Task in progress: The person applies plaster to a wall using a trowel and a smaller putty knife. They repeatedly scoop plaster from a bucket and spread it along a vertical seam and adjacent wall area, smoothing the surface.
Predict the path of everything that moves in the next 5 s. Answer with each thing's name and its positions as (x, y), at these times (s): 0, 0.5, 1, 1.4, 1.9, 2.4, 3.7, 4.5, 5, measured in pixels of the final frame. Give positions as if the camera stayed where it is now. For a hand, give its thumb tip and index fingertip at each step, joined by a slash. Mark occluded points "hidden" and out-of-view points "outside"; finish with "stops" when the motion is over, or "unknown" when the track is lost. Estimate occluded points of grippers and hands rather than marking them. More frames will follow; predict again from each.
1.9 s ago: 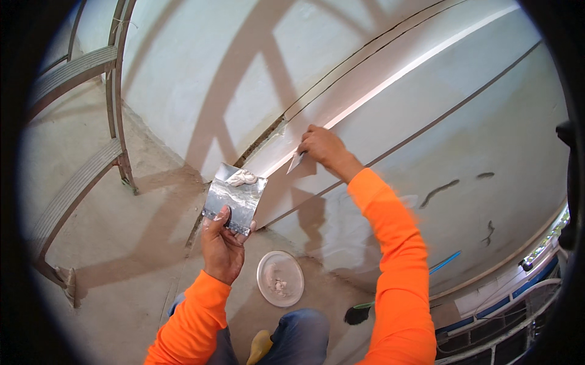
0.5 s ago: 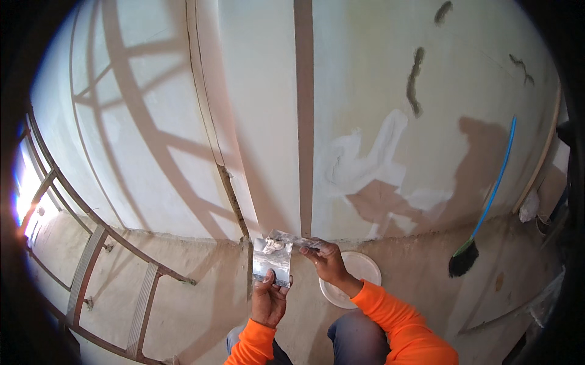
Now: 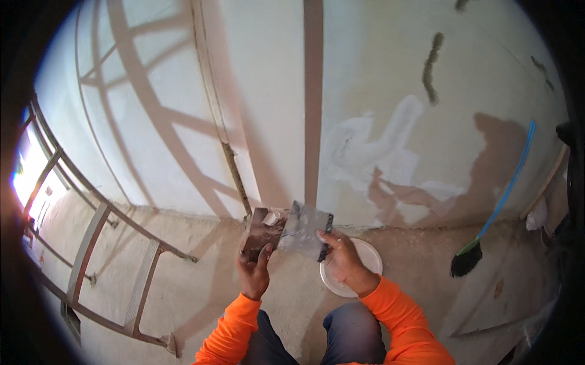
flat metal putty scraper: (264, 234) (282, 239) (270, 209) (281, 212) (266, 219) (267, 221) (247, 222) (289, 233) (281, 223)
flat metal putty scraper: (305, 231) (341, 206) (339, 203) (345, 177) outside (332, 2) (329, 96) (326, 218) (310, 222)
left hand: (268, 249)/(265, 236) (276, 251)/(277, 236) (270, 227)/(267, 213) (272, 228)/(279, 212) (264, 228)/(264, 217) (265, 231)/(265, 219) (247, 240)/(240, 226) (277, 241)/(284, 231) (273, 241)/(271, 223)
right hand: (321, 229)/(314, 226) (344, 219)/(339, 210) (355, 205)/(348, 199) (356, 177)/(352, 167) (350, 8)/outside (350, 6)/(333, 0) (332, 103)/(323, 90) (322, 226)/(312, 217) (319, 221)/(313, 219)

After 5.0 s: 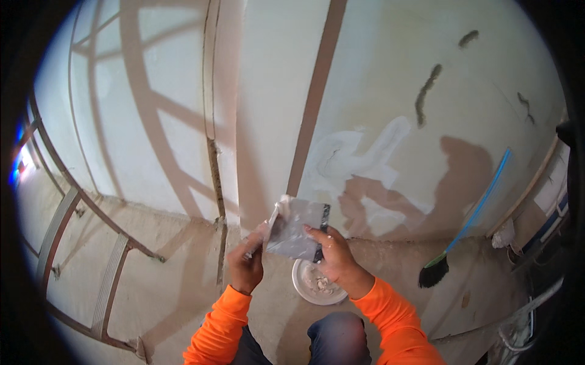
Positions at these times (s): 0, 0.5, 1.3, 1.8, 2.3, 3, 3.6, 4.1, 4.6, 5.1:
flat metal putty scraper: (267, 228) (222, 230) (132, 267) (119, 283) (119, 293) (111, 293) (113, 289) (114, 285) stops
flat metal putty scraper: (298, 229) outside outside (349, 3) outside (335, 71) outside outside outside outside
left hand: (257, 246)/(257, 228) (226, 235)/(223, 221) (144, 285)/(134, 273) (134, 310)/(123, 301) (137, 321)/(128, 311) (133, 323)/(123, 315) (128, 315)/(120, 303) (130, 310)/(120, 300) (131, 311)/(121, 300) (132, 311)/(126, 301)
right hand: (308, 229)/(300, 226) outside outside (357, 10)/outside outside (336, 83)/(326, 66) outside outside outside outside

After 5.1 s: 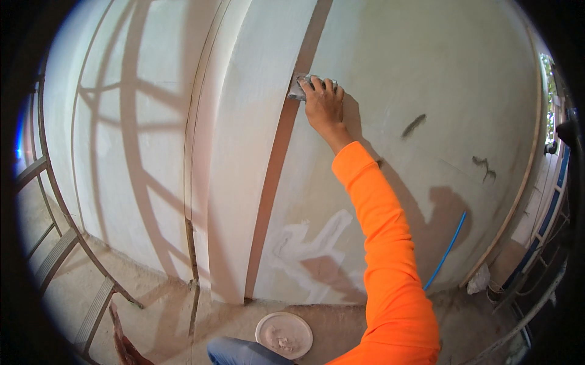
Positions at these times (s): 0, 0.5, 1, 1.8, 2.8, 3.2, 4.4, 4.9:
flat metal putty scraper: (307, 88) (296, 141) (318, 63) (290, 164) (331, 88) (324, 49) (343, 66) (329, 56)
left hand: (126, 339)/(121, 331) (126, 339)/(119, 332) (128, 338)/(120, 332) (121, 340)/(112, 329) (127, 335)/(119, 318) (127, 338)/(120, 323) stops
right hand: (314, 95)/(303, 82) (297, 150)/(288, 137) (327, 75)/(314, 57) (291, 172)/(281, 159) (338, 98)/(323, 79) (339, 58)/(327, 42) (352, 75)/(343, 54) (333, 68)/(324, 46)

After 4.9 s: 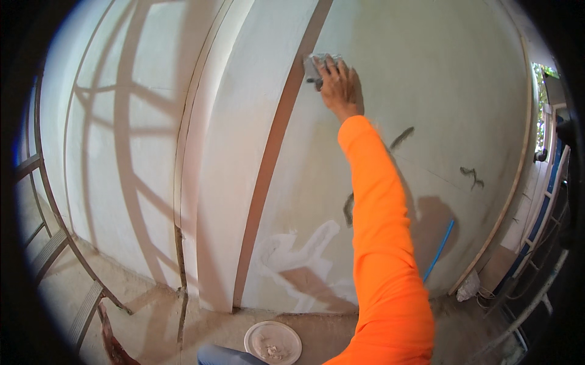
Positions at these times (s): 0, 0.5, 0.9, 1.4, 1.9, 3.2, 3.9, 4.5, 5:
flat metal putty scraper: (103, 318) (104, 320) (104, 322) (102, 325) (102, 324) (110, 336) (183, 342) (142, 353) (160, 355)
flat metal putty scraper: (321, 69) (318, 67) (310, 71) (287, 143) (286, 160) (262, 233) (246, 327) (280, 343) (286, 361)
left hand: (119, 344)/(109, 331) (117, 343)/(107, 330) (119, 344)/(107, 332) (112, 344)/(103, 332) (111, 344)/(105, 325) (116, 347)/(106, 337) (177, 361)/(176, 349) outside/(140, 358) outside/(157, 358)
right hand: (324, 80)/(317, 59) (325, 75)/(319, 60) (319, 77)/(310, 62) (288, 152)/(281, 137) (292, 168)/(284, 150) (263, 240)/(256, 226) (249, 328)/(246, 329) (288, 343)/(281, 345) (283, 357)/(286, 359)

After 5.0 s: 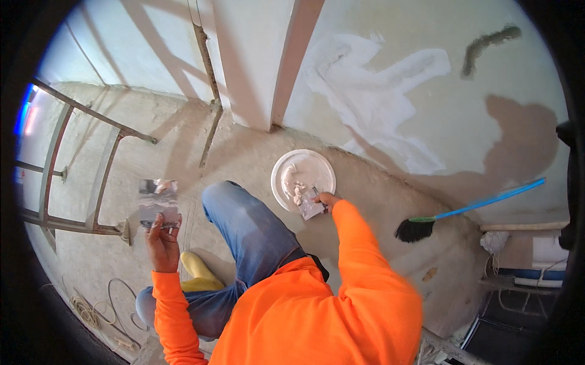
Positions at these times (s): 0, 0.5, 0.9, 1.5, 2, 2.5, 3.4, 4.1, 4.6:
flat metal putty scraper: (159, 203) (270, 177) (252, 159) (202, 146) (190, 120) (135, 132) (89, 159) stops
flat metal putty scraper: (311, 203) (308, 146) (326, 132) (275, 137) (330, 15) hidden hidden hidden hidden
left hand: (158, 218)/(156, 207) (256, 185)/(265, 175) (241, 173)/(251, 153) (205, 163)/(199, 145) (195, 142)/(193, 127) (138, 149)/(135, 146) (95, 174)/(92, 165) (99, 172)/(96, 162) (97, 175)/(94, 168)
right hand: (309, 199)/(311, 201) (318, 159)/(311, 147) (321, 136)/(317, 121) (287, 134)/(281, 122) (341, 23)/(339, 16) unknown

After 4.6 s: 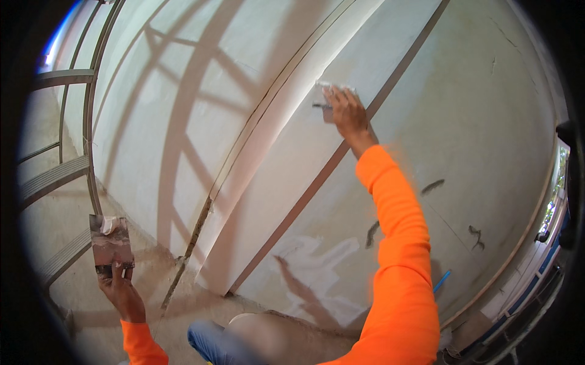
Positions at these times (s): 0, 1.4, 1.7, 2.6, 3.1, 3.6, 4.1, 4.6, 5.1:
flat metal putty scraper: (112, 244) (113, 246) (113, 245) (145, 248) (167, 258) (129, 245) (117, 247) (117, 250) (111, 251)
flat metal putty scraper: (332, 100) (309, 134) (355, 59) (228, 216) (250, 213) (357, 40) (359, 50) (351, 64) (341, 76)
left hand: (114, 261)/(110, 252) (116, 263)/(112, 253) (116, 261)/(111, 251) (147, 270)/(139, 255) (161, 276)/(163, 256) (133, 260)/(126, 248) (122, 260)/(117, 250) (122, 263)/(118, 253) (118, 266)/(113, 255)
right hand: (331, 101)/(328, 88) (317, 120)/(310, 102) (357, 72)/(356, 58) (231, 215)/(223, 209) (267, 202)/(260, 199) (367, 47)/(362, 37) (367, 57)/(360, 46) (358, 68)/(349, 54) (345, 79)/(336, 64)

